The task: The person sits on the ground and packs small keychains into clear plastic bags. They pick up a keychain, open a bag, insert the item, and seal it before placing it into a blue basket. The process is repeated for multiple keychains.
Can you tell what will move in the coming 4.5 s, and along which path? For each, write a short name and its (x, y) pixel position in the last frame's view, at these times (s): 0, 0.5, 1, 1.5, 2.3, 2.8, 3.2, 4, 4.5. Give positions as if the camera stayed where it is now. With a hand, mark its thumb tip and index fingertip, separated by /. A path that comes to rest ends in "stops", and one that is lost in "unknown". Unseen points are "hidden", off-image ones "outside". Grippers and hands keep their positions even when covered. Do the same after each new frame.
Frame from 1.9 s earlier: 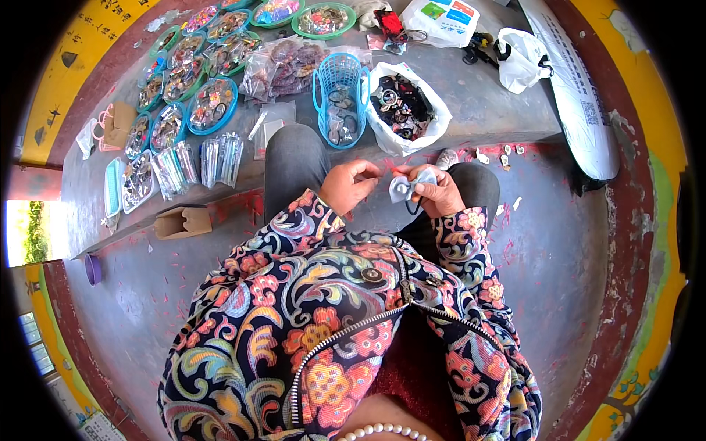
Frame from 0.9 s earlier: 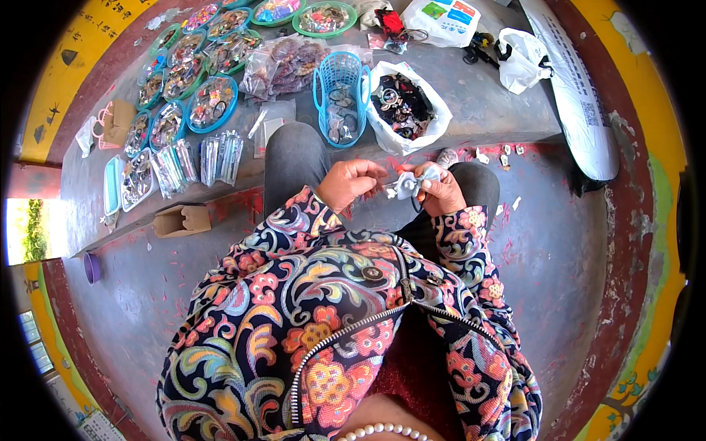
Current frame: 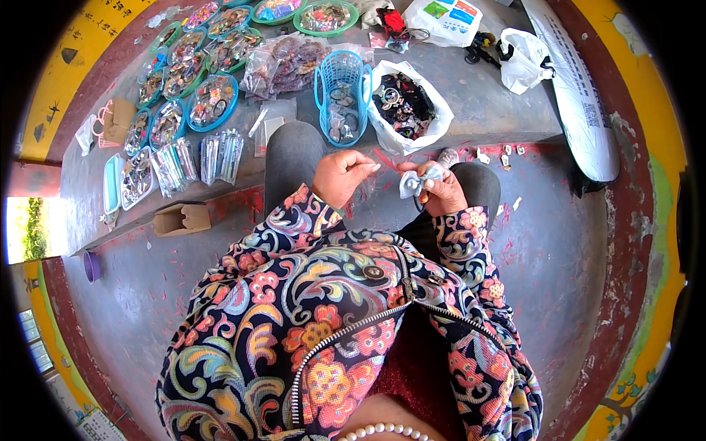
black hair tie with grey bow: (418, 183) (416, 191) (397, 202) (394, 202) (379, 195) (376, 198) (391, 182) (390, 189) (388, 195)
small clear plastic bag: (372, 176) (370, 171) (377, 186) (380, 189) (382, 179) (376, 180) (381, 186) (386, 193) (384, 199)
left hand: (373, 168)/(373, 167) (369, 165)/(365, 164) (378, 178)/(374, 173) (381, 181)/(380, 175) (381, 176)/(385, 171) (373, 178)/(379, 172) (376, 181)/(378, 178) (381, 187)/(388, 178) (386, 189)/(394, 189)
right hand: (429, 180)/(420, 175) (426, 188)/(418, 182) (402, 206)/(398, 196) (397, 207)/(391, 196) (385, 208)/(382, 198) (382, 211)/(382, 204) (394, 190)/(394, 177) (398, 193)/(395, 184) (396, 198)/(396, 188)

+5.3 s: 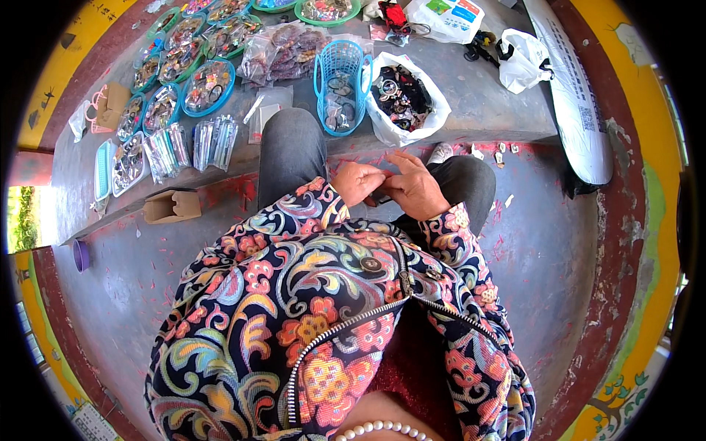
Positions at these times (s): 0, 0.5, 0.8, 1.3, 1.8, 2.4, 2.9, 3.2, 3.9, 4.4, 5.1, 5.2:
black hair tie with grey bow: (381, 194) (381, 191) (380, 192) (378, 172) (381, 178) (383, 169) (392, 163) (393, 162) (378, 168) (376, 170) (382, 177) (382, 174)
small clear plastic bag: (378, 194) (379, 192) (378, 193) (378, 174) (381, 179) (384, 165) (392, 160) (393, 159) (379, 165) (377, 168) (382, 175) (382, 173)
left hand: (383, 177)/(389, 181) (381, 171)/(388, 175) (383, 173)/(388, 179) (364, 151)/(375, 152) (381, 173)/(384, 169) (381, 173)/(383, 167) (381, 181)/(383, 176) (380, 183)/(386, 177) (383, 182)/(387, 174) (383, 182)/(387, 174) (378, 164)/(385, 161) (375, 161)/(382, 158)
right hand: (390, 190)/(384, 183) (394, 183)/(389, 175) (387, 191)/(382, 183) (385, 176)/(389, 172) (392, 172)/(389, 170) (389, 174)/(390, 173) (402, 164)/(402, 167) (406, 162)/(408, 166) (389, 172)/(390, 169) (389, 172)/(388, 169) (393, 169)/(391, 170) (395, 168)/(392, 169)

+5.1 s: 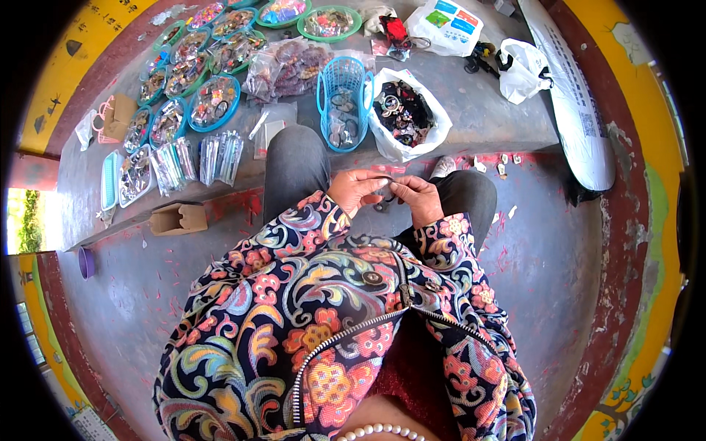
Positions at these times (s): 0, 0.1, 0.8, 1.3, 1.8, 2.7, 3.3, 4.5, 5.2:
right hand: (394, 185)/(392, 185) (396, 183)/(393, 184) (406, 177)/(401, 182) (418, 171)/(411, 176) (398, 187)/(397, 178) (397, 193)/(397, 190) (396, 194)/(396, 192) (401, 187)/(398, 184) (524, 196)/(521, 195)

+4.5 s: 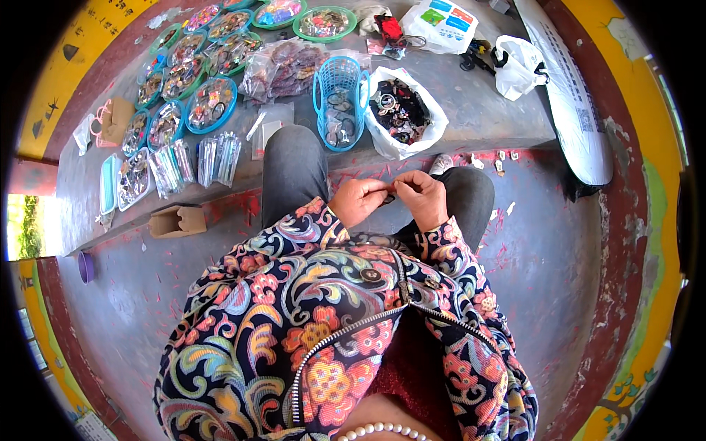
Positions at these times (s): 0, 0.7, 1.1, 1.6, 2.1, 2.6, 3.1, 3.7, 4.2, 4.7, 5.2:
black hair tie with grey bow: (388, 197) (374, 193) (369, 195) (385, 181) (388, 189) (388, 192) (388, 196) (387, 200) stops
small clear plastic bag: (389, 194) (374, 193) (369, 195) (385, 181) (388, 187) (388, 190) (388, 194) (387, 198) stops
left hand: (385, 192)/(393, 189) (366, 174)/(377, 177) (366, 172)/(377, 176) (370, 157)/(385, 160) (379, 171)/(388, 169) (381, 175)/(385, 174) (380, 179)/(384, 180) (379, 179)/(384, 180) (375, 179)/(384, 177) (378, 179)/(382, 178) (371, 179)/(380, 177)
right hand: (398, 184)/(396, 182) (521, 193)/(518, 192) (495, 255)/(491, 255) (438, 165)/(431, 159) (398, 182)/(395, 175) (396, 182)/(393, 178) (393, 185)/(392, 180) (394, 186)/(390, 179) (396, 186)/(390, 177) (393, 188)/(388, 177) (395, 189)/(390, 184)

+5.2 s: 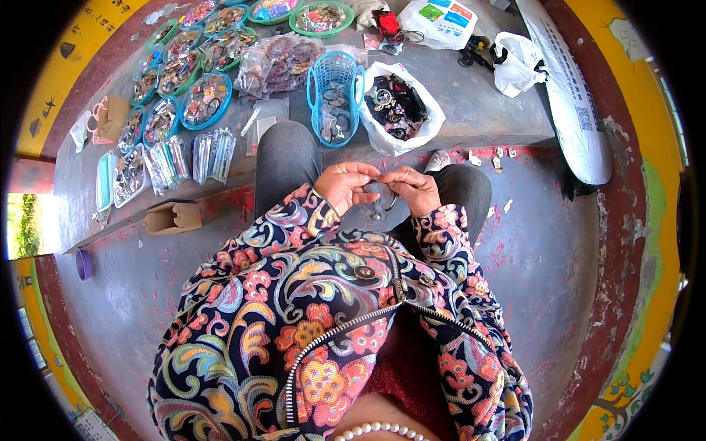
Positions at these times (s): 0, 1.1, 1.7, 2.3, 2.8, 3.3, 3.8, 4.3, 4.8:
right hand: (389, 185)/(384, 180) (398, 169)/(389, 169) (390, 179)/(388, 176) (388, 182)/(387, 179) (382, 185)/(384, 183) (387, 183)/(386, 181) (381, 187)/(384, 187) (389, 180)/(388, 179) (391, 179)/(389, 177)

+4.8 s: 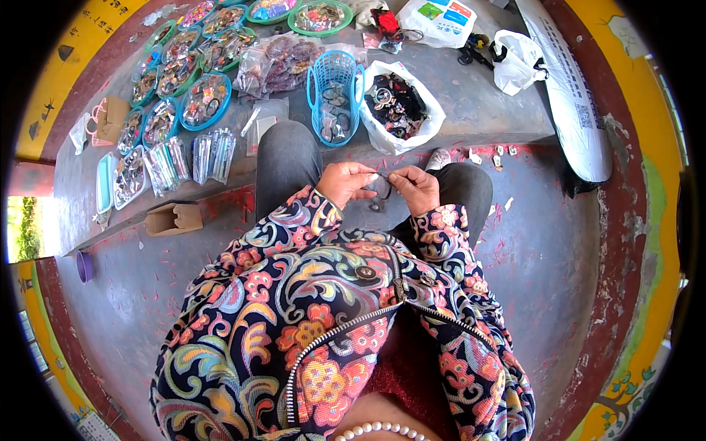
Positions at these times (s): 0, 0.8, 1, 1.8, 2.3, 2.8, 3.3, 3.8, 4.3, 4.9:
black hair tie with grey bow: (378, 191) (374, 174) (374, 175) (380, 185) (375, 193) (371, 198) (380, 189) (375, 175) (360, 158) (381, 176)
small clear plastic bag: (378, 190) (376, 171) (375, 175) (380, 183) (376, 190) (372, 196) (381, 188) (375, 175) (360, 158) (381, 177)
left hand: (371, 175)/(375, 176) (362, 161)/(366, 160) (363, 163)/(367, 165) (375, 180)/(382, 179) (376, 186)/(378, 188) (376, 190)/(377, 190) (378, 191)/(380, 185) (369, 181)/(373, 176) (368, 164)/(376, 169) (373, 180)/(379, 181)
right hand: (392, 179)/(390, 177) (388, 184)/(384, 177) (388, 186)/(386, 180) (400, 172)/(398, 173) (393, 174)/(388, 175) (388, 178)/(385, 177) (401, 169)/(400, 169) (393, 175)/(391, 175) (382, 195)/(381, 182) (392, 176)/(391, 173)

